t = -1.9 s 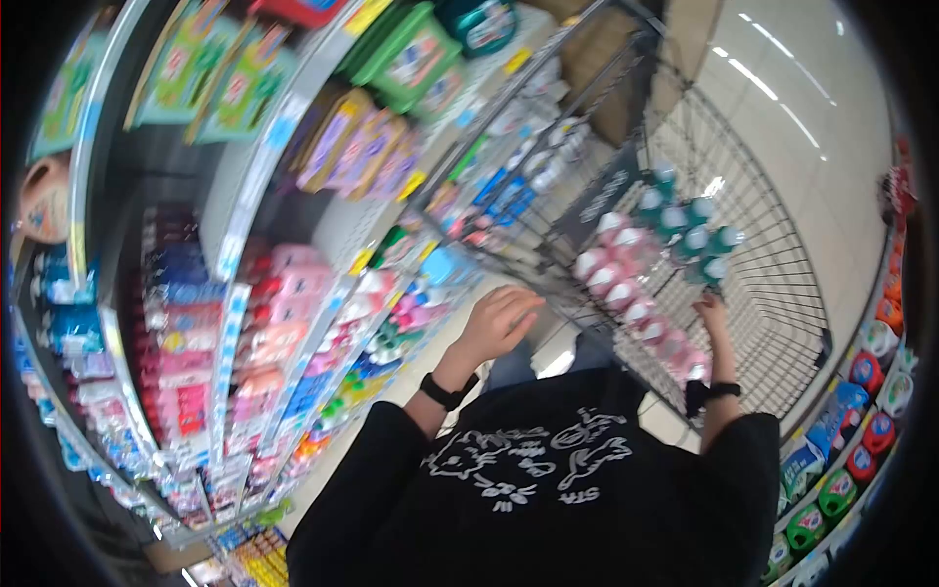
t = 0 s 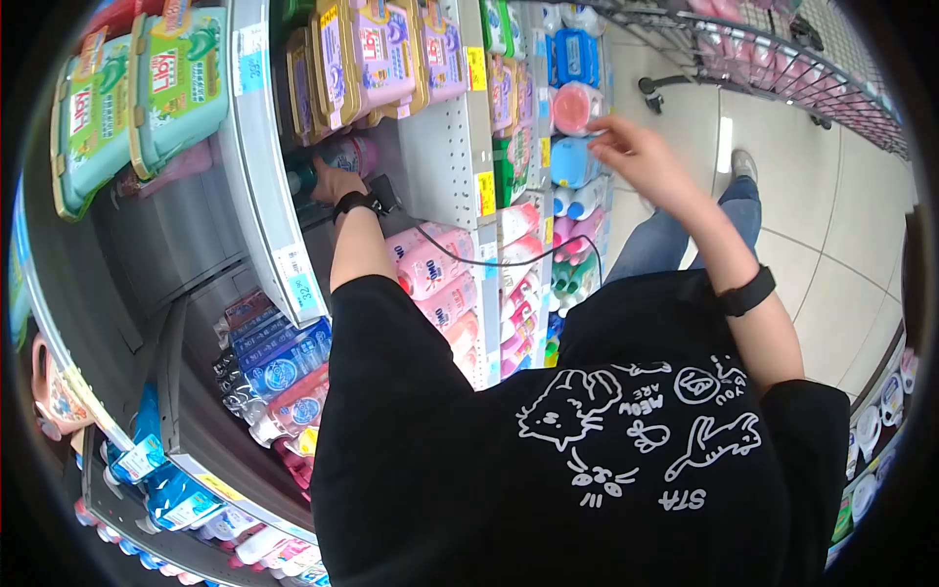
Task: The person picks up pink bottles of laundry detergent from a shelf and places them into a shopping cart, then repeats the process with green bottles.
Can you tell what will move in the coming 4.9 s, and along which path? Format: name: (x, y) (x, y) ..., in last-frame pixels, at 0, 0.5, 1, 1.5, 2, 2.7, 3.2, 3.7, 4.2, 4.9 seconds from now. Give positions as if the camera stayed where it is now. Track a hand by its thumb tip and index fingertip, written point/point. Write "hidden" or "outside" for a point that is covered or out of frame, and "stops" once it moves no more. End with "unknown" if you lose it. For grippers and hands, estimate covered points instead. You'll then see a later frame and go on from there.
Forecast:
green detergent bottle: (332, 164) (378, 194) (642, 127) hidden hidden hidden hidden hidden hidden hidden
left hand: (332, 195)/(327, 175) (357, 183)/(357, 207) (624, 137)/(538, 145) unknown
right hand: (601, 151)/(592, 131) (754, 109)/(721, 79) unknown

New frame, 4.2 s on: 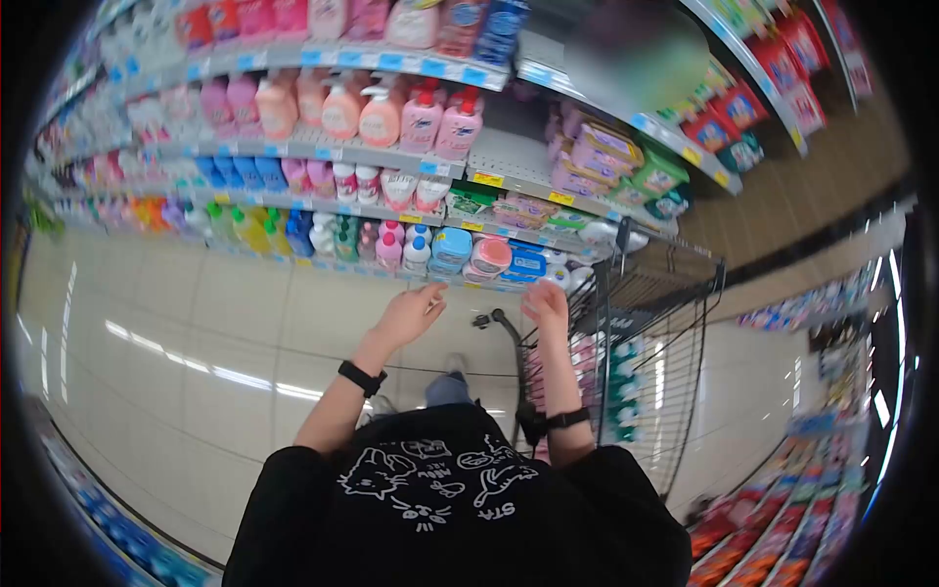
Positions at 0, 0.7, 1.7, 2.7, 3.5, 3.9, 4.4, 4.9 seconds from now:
green detergent bottle: hidden (514, 87) hidden (520, 169) (629, 495) (665, 491) (633, 453) (610, 439)
left hand: (442, 306)/(443, 288) (480, 194)/(474, 180) (485, 196)/(487, 182) (333, 313)/(323, 299) (596, 487)/(642, 465) (637, 490)/(670, 468) (598, 476)/(599, 470) (593, 490)/(588, 481)
right hand: (536, 293)/(542, 280) (497, 89)/(511, 87) (488, 71)/(504, 67) (501, 176)/(533, 164) (613, 497)/(650, 483) (662, 491)/(676, 487) (624, 452)/(638, 452) (604, 439)/(619, 435)

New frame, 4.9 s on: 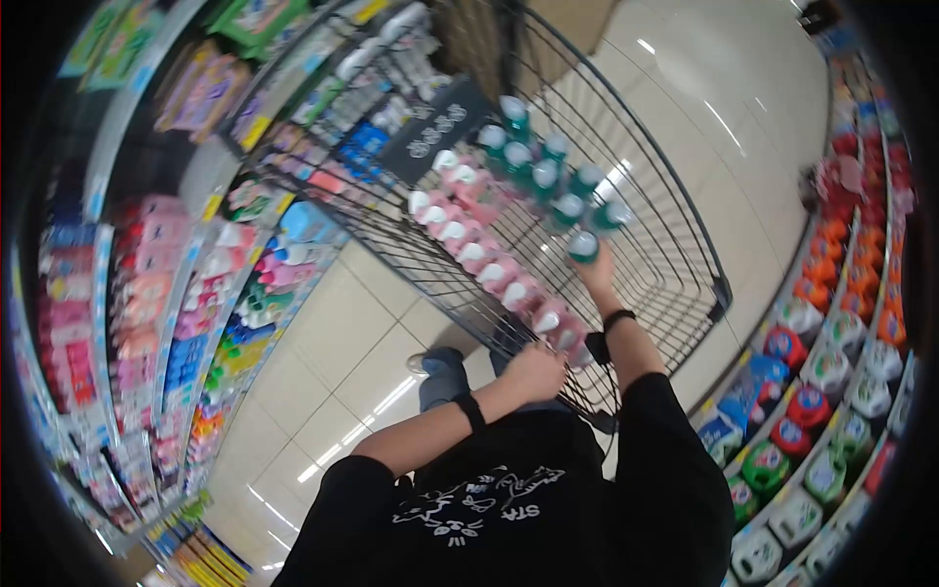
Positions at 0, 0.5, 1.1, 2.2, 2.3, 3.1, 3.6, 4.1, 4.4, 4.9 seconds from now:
left hand: (561, 375)/(549, 365) (560, 377)/(548, 366) (556, 377)/(551, 370) (168, 227)/(177, 218) (159, 197)/(167, 192) (167, 126)/(166, 107) (163, 103)/(163, 95) (167, 94)/(165, 92) (165, 100)/(163, 98) (156, 145)/(146, 154)
right hand: (571, 258)/(590, 236) (575, 253)/(594, 236) (580, 252)/(598, 240) (225, 268)/(228, 235) (218, 244)/(225, 214) (251, 226)/(261, 208) (271, 256)/(279, 244) (289, 265)/(300, 254) (286, 276)/(296, 262) (305, 253)/(319, 233)

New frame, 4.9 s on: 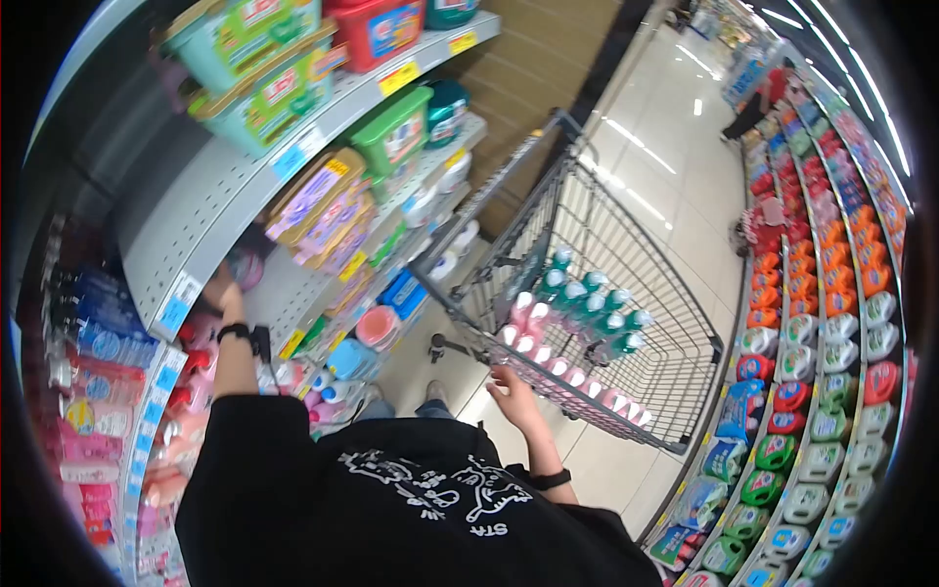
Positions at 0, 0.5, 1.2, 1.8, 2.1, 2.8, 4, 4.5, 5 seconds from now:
green detergent bottle: (235, 270) (262, 331) (384, 557) (401, 566) (446, 544) (680, 414) (654, 339) (643, 345) (648, 352)
left hand: (220, 253)/(199, 259) (267, 322)/(240, 320) (404, 556)/(360, 543) outside/(384, 563) (420, 573)/(409, 537) (649, 436)/(640, 403) (610, 398)/(603, 397) (609, 399)/(602, 397) (593, 421)/(590, 400)
right hand: (487, 387)/(493, 369) (478, 400)/(478, 377) (388, 584)/(358, 552) (397, 559)/(376, 523) (488, 543)/(454, 495) (722, 401)/(719, 386) (647, 341)/(661, 327) (639, 347)/(653, 339) (641, 353)/(639, 346)

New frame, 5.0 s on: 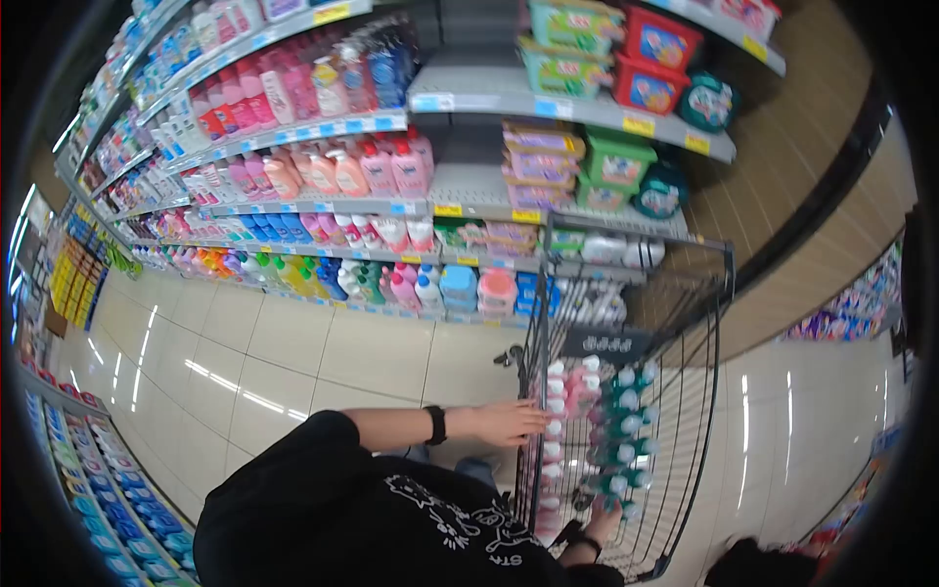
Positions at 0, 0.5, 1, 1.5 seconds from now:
black wire shopping cart: (609, 411) (591, 411) (592, 391) (602, 383)
left hand: (526, 442)/(543, 427) (393, 372)/(403, 352) (391, 305)/(397, 294) (502, 175)/(503, 180)
right hand: (610, 499)/(616, 495) (543, 424)/(552, 426) (545, 423)/(551, 431) (541, 422)/(544, 426)

